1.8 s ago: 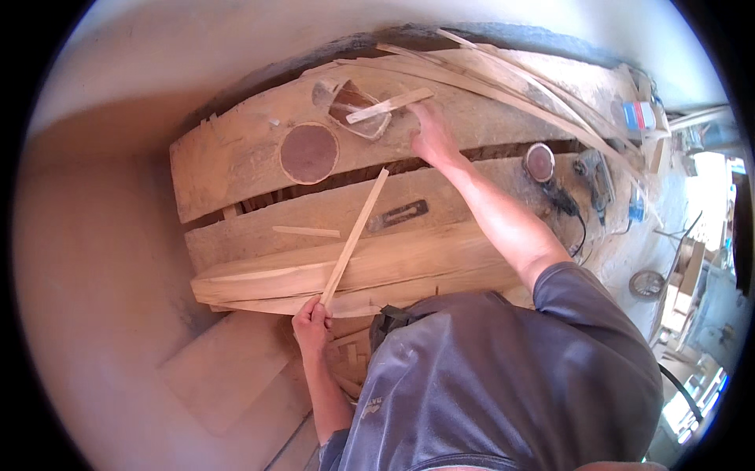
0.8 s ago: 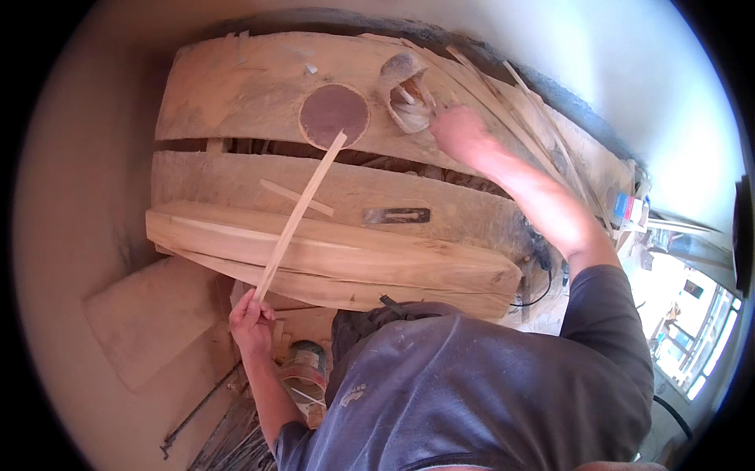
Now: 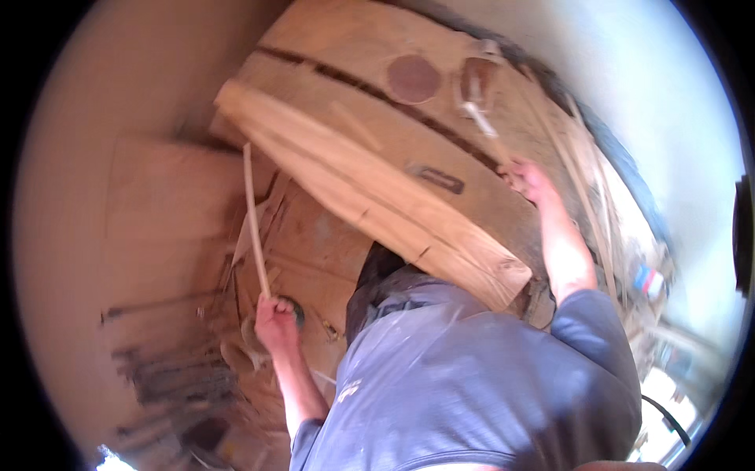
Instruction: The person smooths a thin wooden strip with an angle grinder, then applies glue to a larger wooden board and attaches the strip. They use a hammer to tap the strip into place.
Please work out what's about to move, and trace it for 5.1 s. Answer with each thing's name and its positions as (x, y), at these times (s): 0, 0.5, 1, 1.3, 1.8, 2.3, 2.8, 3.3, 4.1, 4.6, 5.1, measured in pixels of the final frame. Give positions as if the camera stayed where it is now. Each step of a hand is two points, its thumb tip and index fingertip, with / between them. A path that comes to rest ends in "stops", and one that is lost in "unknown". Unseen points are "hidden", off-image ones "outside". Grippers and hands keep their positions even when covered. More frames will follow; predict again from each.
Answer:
long thin wooden strip: (254, 224) (274, 245) (275, 248) (268, 248) (269, 235) (266, 248) (280, 237) (276, 232) (271, 257) stops
flat wooden glue spreader stick: (495, 141) (404, 169) (322, 148) (313, 148) (399, 141) (488, 97) (499, 113) (478, 143) (284, 123) (289, 131) (276, 124)
left hand: (266, 300)/(266, 291) (291, 311)/(290, 302) (291, 306)/(291, 298) (285, 305)/(285, 297) (282, 297)/(281, 290) (281, 309)/(281, 303) (286, 302)/(286, 297) (288, 299)/(285, 291) (290, 312)/(290, 306) stops
right hand: (510, 166)/(503, 154) (443, 194)/(429, 176) (356, 160)/(342, 147) (354, 170)/(343, 148) (440, 179)/(431, 164) (506, 120)/(507, 119) (513, 120)/(510, 123) (501, 166)/(489, 157) (306, 127)/(302, 123) (318, 137)/(314, 132) (294, 127)/(293, 127)

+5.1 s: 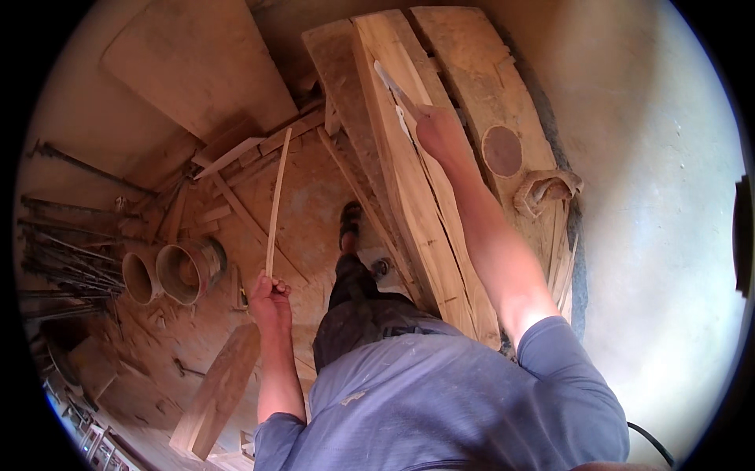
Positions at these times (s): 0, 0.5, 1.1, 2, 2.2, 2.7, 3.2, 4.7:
long thin wooden strip: (275, 205) (282, 203) (289, 208) (299, 197) (296, 200) (295, 197) (300, 202) (302, 204)
flat wooden glue spreader stick: (402, 97) (406, 108) (415, 123) (477, 225) (537, 229) (539, 200) (539, 232) (446, 217)
left hand: (266, 277)/(266, 268) (270, 277)/(270, 267) (275, 280)/(275, 269) (276, 269)/(276, 258) (276, 272)/(276, 264) (270, 273)/(270, 263) (276, 275)/(276, 268) (280, 277)/(281, 267)
right hand: (424, 118)/(415, 114) (433, 149)/(430, 144) (446, 157)/(439, 152) (495, 267)/(492, 249) (536, 261)/(532, 254) (544, 219)/(543, 218) (542, 256)/(537, 246) (466, 251)/(462, 228)

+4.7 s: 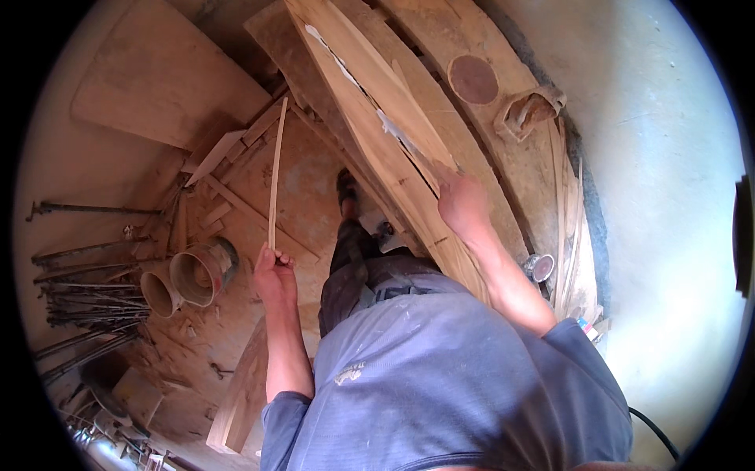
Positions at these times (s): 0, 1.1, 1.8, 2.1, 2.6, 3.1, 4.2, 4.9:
flat wooden glue spreader stick: (416, 153) (418, 138) (525, 150) (523, 141) (531, 146) (431, 146) (430, 171) (436, 161)
right hand: (447, 185)/(437, 161) (450, 173)/(441, 148) (530, 186)/(526, 176) (535, 163)/(533, 164) (546, 164)/(540, 164) (463, 178)/(456, 164) (468, 213)/(459, 194) (468, 202)/(459, 177)

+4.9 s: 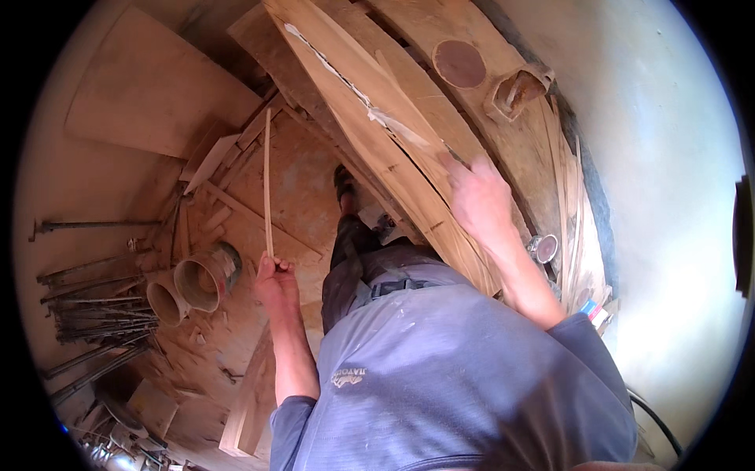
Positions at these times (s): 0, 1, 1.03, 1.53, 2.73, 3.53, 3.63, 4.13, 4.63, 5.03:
long thin wooden strip: (267, 186) (268, 176) (268, 176) (270, 170) (264, 177) (268, 178) (270, 181) (274, 175) (270, 177) (267, 176)
flat wooden glue spreader stick: (422, 144) (421, 158) (419, 155) (417, 159) (413, 151) (405, 143) (400, 140) (400, 137) (360, 85) (365, 97)
right hand: (459, 183)/(447, 158) (450, 192)/(444, 175) (445, 188)/(440, 172) (443, 193)/(438, 176) (444, 189)/(434, 168) (437, 178)/(425, 155) (431, 172)/(420, 150) (432, 168)/(419, 144) (392, 112)/(377, 99) (402, 129)/(386, 107)

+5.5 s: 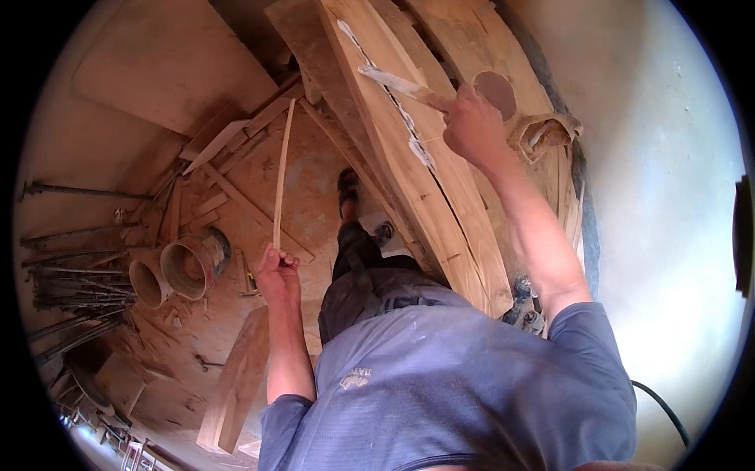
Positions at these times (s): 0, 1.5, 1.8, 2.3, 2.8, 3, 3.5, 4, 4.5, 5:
long thin wooden strip: (281, 175) (286, 116) (281, 120) (283, 133) (257, 193) (251, 196) (252, 199) (235, 202) (242, 154) (239, 136)
flat wooden glue spreader stick: (410, 88) (384, 41) (382, 43) (414, 93) (376, 54) (370, 50) (373, 45) (379, 68) (399, 58) (415, 98)
left hand: (273, 251)/(272, 242) (260, 184)/(263, 177) (258, 187)/(261, 180) (259, 208)/(262, 199) (259, 269)/(258, 260) (257, 274)/(256, 265) (258, 276)/(256, 266) (248, 279)/(247, 269) (235, 232)/(236, 221) (225, 213)/(226, 206)
right hand: (455, 120)/(430, 98) (431, 81)/(408, 59) (426, 78)/(398, 55) (452, 129)/(435, 107) (402, 85)/(390, 71) (384, 66)/(372, 63) (394, 63)/(381, 62) (406, 98)/(398, 98) (432, 100)/(416, 71) (449, 142)/(424, 114)

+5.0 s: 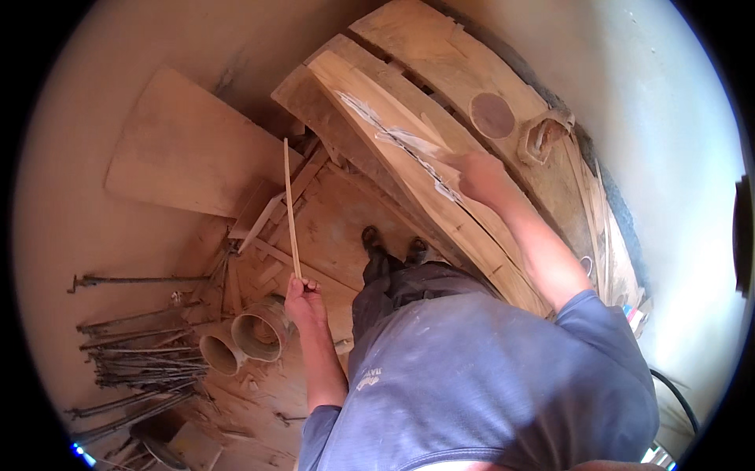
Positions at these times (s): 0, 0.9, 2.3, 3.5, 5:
long thin wooden strip: (290, 212) (297, 186) (333, 116) (394, 158) (384, 146)
flat wooden glue spreader stick: (429, 148) (543, 166) (549, 137) hidden hidden
left hand: (296, 279)/(294, 273) (302, 278)/(297, 269) (378, 177)/(384, 175) (376, 140)/(376, 153) (419, 183)/(423, 174)
right hand: (467, 175)/(441, 158) (560, 181)/(560, 181) (393, 191)/(383, 194) (448, 213)/(450, 213) (455, 209)/(455, 209)

